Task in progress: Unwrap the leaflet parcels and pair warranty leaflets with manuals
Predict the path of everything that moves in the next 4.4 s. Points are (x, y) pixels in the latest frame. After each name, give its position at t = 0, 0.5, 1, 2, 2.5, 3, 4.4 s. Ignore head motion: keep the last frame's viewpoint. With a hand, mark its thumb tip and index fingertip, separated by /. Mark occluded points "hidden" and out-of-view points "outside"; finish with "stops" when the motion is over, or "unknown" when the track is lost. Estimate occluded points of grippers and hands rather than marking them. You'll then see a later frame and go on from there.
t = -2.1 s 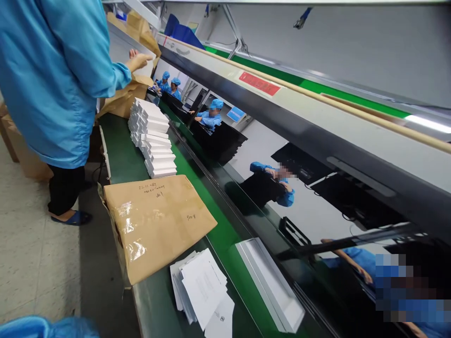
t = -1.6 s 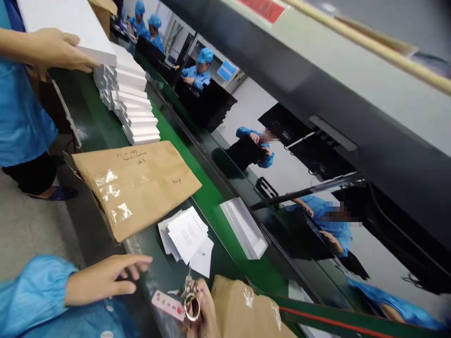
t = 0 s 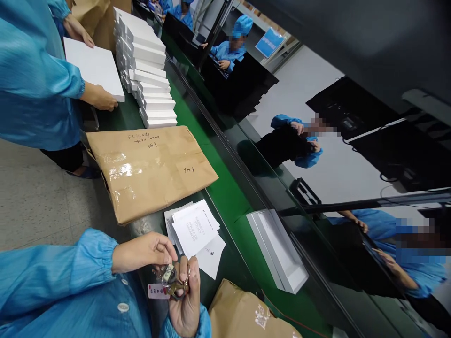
bunch of keys with tag and charm: (175, 282) (181, 274) (172, 269) (168, 253) (153, 219) (139, 189) (135, 175)
left hand: (176, 259)/(176, 262) (180, 275)/(178, 266) (176, 250)/(170, 254) (173, 247)/(169, 254) (112, 184)/(106, 172) (103, 174)/(106, 161) (107, 163)/(102, 165)
right hand: (190, 268)/(188, 275) (192, 259)/(190, 261) (178, 261)/(175, 258) (167, 251)/(160, 239) unknown

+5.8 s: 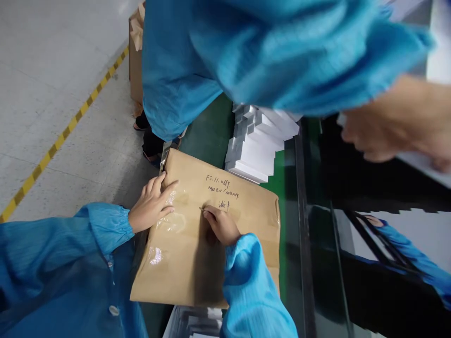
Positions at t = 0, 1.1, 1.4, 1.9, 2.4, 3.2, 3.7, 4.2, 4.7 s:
bunch of keys with tag and charm: (206, 214) (219, 269) (208, 258) (193, 272) (166, 244) (155, 245) (178, 255) (158, 247) (169, 249)
brown paper parcel with handwriting: (210, 235) (214, 238) (215, 241) (223, 249) (215, 242) (212, 233) stops
left hand: (172, 205)/(179, 183) (166, 251)/(179, 234) (168, 244)/(179, 231) (139, 227)/(153, 218) (143, 256)/(142, 240) (147, 246)/(144, 252) (146, 245)/(144, 251) (146, 253)/(145, 244) (159, 235)/(157, 238)
right hand: (207, 212)/(206, 219) (223, 258)/(221, 268) (212, 249)/(210, 258) (190, 272)/(185, 273) (161, 242)/(158, 248) (157, 241)/(154, 251) (154, 242)/(153, 249) (160, 251)/(158, 255) unknown

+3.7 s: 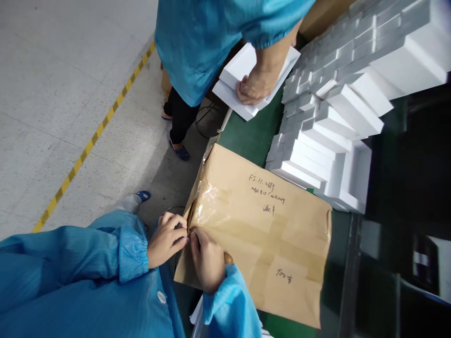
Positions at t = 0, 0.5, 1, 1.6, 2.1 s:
bunch of keys with tag and charm: (218, 253) (197, 241) (209, 244) (224, 248) (248, 285)
brown paper parcel with handwriting: (256, 237) (257, 235) (260, 236) (259, 242) (267, 251)
left hand: (186, 236)/(185, 242) (187, 244)/(186, 236) (202, 231)/(198, 232) (257, 202)/(245, 198) (219, 228)/(224, 231)
right hand: (194, 235)/(191, 241) (200, 245)/(197, 248) unknown

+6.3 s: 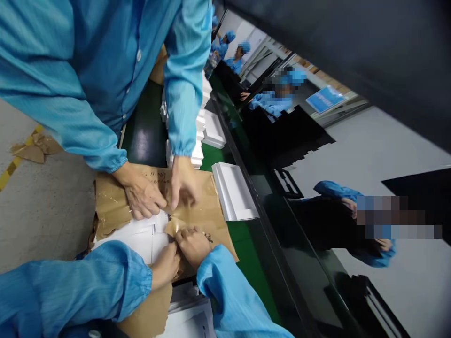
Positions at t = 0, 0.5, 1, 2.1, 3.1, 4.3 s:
brown paper parcel with handwriting: (161, 230) (157, 225) (155, 236) (165, 241) (151, 228) (151, 222)
right hand: (181, 239)/(180, 238) (181, 238)/(181, 239) (217, 236)/(211, 234) unknown

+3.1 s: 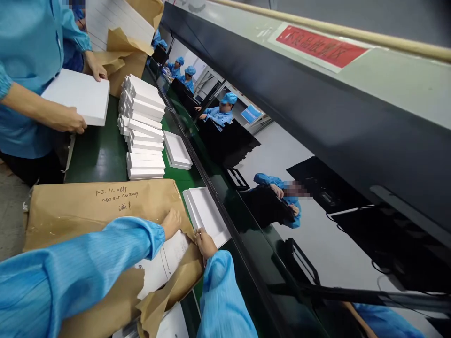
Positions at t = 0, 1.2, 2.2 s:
brown paper parcel with handwriting: (113, 249) (112, 241) (128, 246)
left hand: (178, 223)/(176, 218) (173, 218)/(172, 219) (156, 178)/(151, 179)
right hand: (198, 233)/(193, 232) (179, 217)/(176, 220) (186, 222)/(185, 228)

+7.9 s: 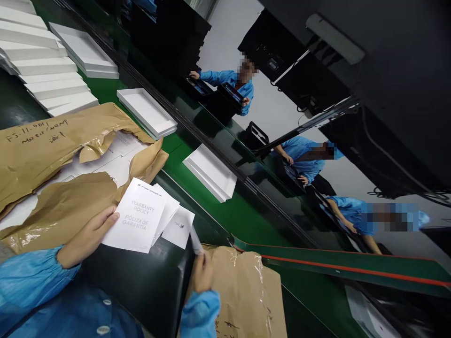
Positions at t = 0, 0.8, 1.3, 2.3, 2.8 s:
white warranty policy leaflet: (137, 217) (166, 232) (210, 208) hidden hidden
white manual booklet: (195, 240) (184, 267) (188, 228) hidden hidden
left hand: (121, 213)/(125, 215) (166, 234)/(174, 223) (176, 227)/(174, 221) (174, 217)/(177, 218) unknown
right hand: (201, 251)/(197, 249) (205, 228)/(200, 219) (211, 236)/(217, 224) unknown

